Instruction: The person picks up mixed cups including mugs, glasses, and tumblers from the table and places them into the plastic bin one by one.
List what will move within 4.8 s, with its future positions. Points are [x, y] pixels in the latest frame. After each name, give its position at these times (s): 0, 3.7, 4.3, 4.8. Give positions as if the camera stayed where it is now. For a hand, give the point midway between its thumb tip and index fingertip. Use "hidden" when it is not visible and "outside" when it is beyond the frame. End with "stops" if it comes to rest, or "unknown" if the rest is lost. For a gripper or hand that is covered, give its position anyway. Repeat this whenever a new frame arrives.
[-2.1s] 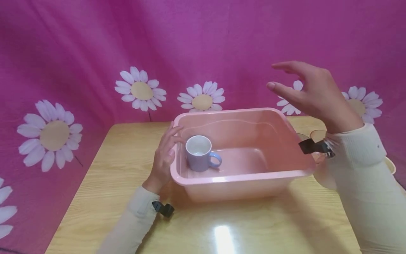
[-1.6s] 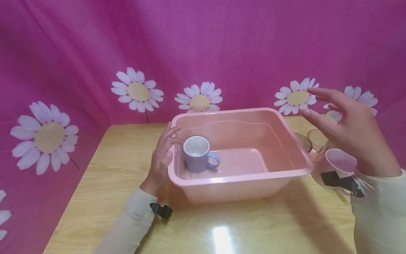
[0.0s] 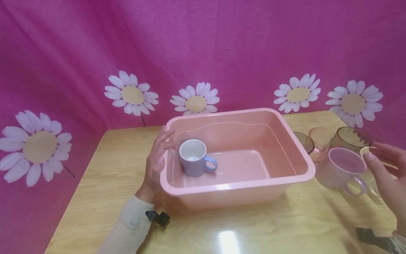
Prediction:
right hand: [365, 148] [346, 178] stops

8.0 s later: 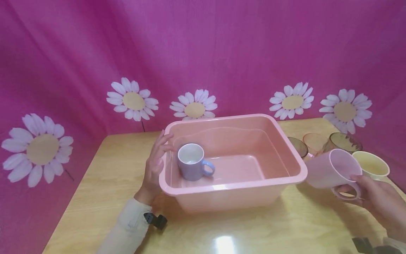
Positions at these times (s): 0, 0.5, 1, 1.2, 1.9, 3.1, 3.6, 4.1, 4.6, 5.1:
pink plastic mug: [334, 169] [339, 167] [345, 159] [346, 156] [344, 140] hidden [291, 111] [263, 107] [250, 111] [235, 112]
right hand: [342, 176] [349, 174] [356, 166] [357, 163] [356, 149] unknown

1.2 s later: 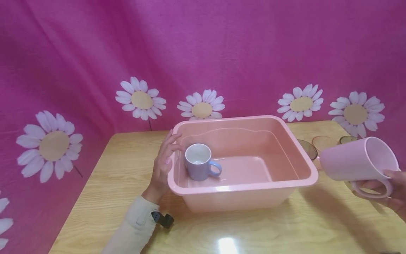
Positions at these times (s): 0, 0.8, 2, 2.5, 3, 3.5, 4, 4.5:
pink plastic mug: [358, 160] [357, 144] hidden [302, 113] [273, 109] [260, 112] [244, 113] [226, 120]
right hand: [370, 167] [370, 153] unknown

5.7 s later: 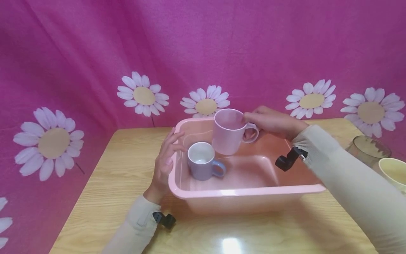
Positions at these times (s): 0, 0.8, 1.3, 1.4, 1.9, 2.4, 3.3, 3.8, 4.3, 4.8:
pink plastic mug: [228, 132] [228, 137] [229, 139] [230, 141] [230, 144] [231, 147] [233, 155] stops
right hand: [245, 128] [240, 130] [241, 133] [241, 134] [242, 137] [238, 138] [245, 150] [246, 152] [247, 153] [243, 153]

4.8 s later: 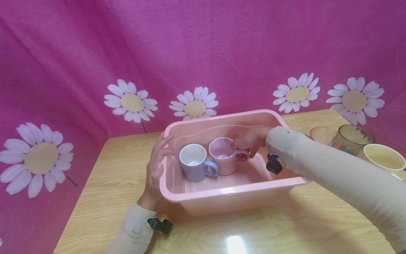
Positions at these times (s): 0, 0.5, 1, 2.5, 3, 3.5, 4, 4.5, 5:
right hand: [233, 151] [234, 153] [233, 153] [226, 138] [225, 133] [224, 124] [224, 118] [226, 112] [230, 106]

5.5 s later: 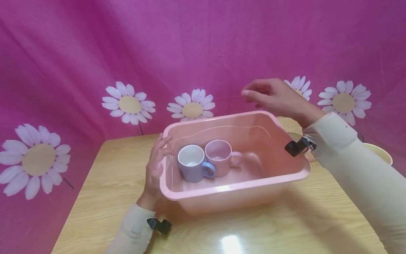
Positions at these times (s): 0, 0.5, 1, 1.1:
right hand: [243, 97] [265, 99] [300, 104] [305, 107]

